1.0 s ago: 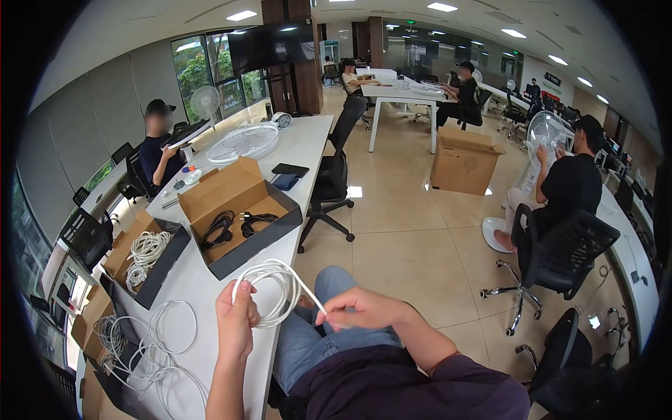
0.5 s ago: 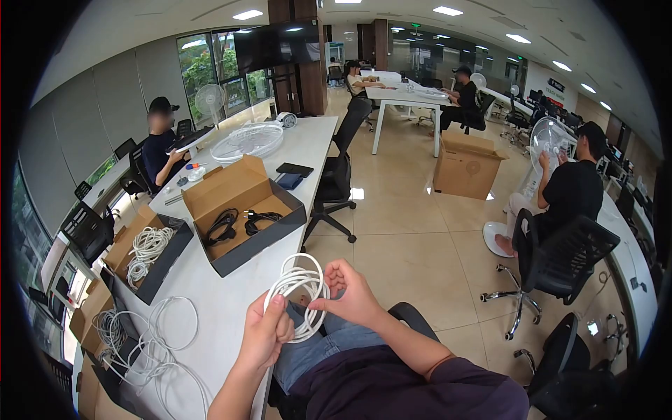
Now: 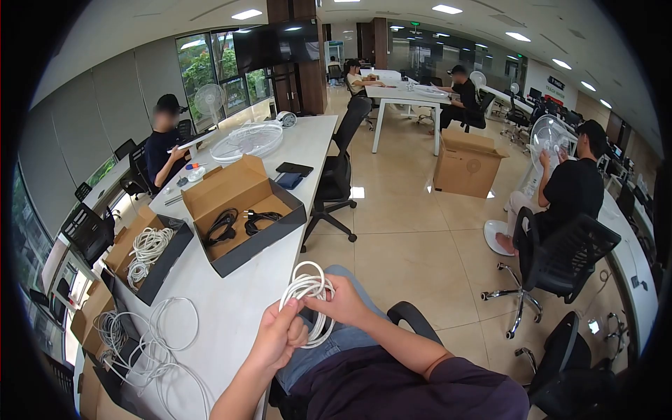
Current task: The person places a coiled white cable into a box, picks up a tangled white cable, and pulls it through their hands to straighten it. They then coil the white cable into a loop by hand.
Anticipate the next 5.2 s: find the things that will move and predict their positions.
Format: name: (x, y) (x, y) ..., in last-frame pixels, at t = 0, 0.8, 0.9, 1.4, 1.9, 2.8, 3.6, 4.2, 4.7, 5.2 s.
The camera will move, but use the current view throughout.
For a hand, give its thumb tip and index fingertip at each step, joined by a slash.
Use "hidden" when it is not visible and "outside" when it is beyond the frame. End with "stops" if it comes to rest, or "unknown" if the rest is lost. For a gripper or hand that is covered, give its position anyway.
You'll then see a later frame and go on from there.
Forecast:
coiled white cable: (309, 302) (307, 320) (312, 326) (301, 310) (317, 329) (311, 313) (319, 304) (320, 305) (318, 312) (324, 308)
left hand: (290, 297)/(304, 310) (270, 296)/(283, 314) (272, 300)/(285, 321) (267, 296)/(278, 317) (278, 308)/(287, 331) (290, 308)/(300, 322) (335, 327)/(329, 307) (329, 330)/(322, 311) (327, 336)/(320, 320) (329, 333)/(323, 315)
right hand: (305, 301)/(307, 290) (340, 296)/(356, 286) (353, 292)/(376, 287) (344, 313)/(344, 320) (387, 352)/(366, 352) (322, 312)/(323, 300) (318, 287)/(315, 275) (318, 297)/(318, 287) (316, 301)/(322, 285) (325, 302)/(322, 280)

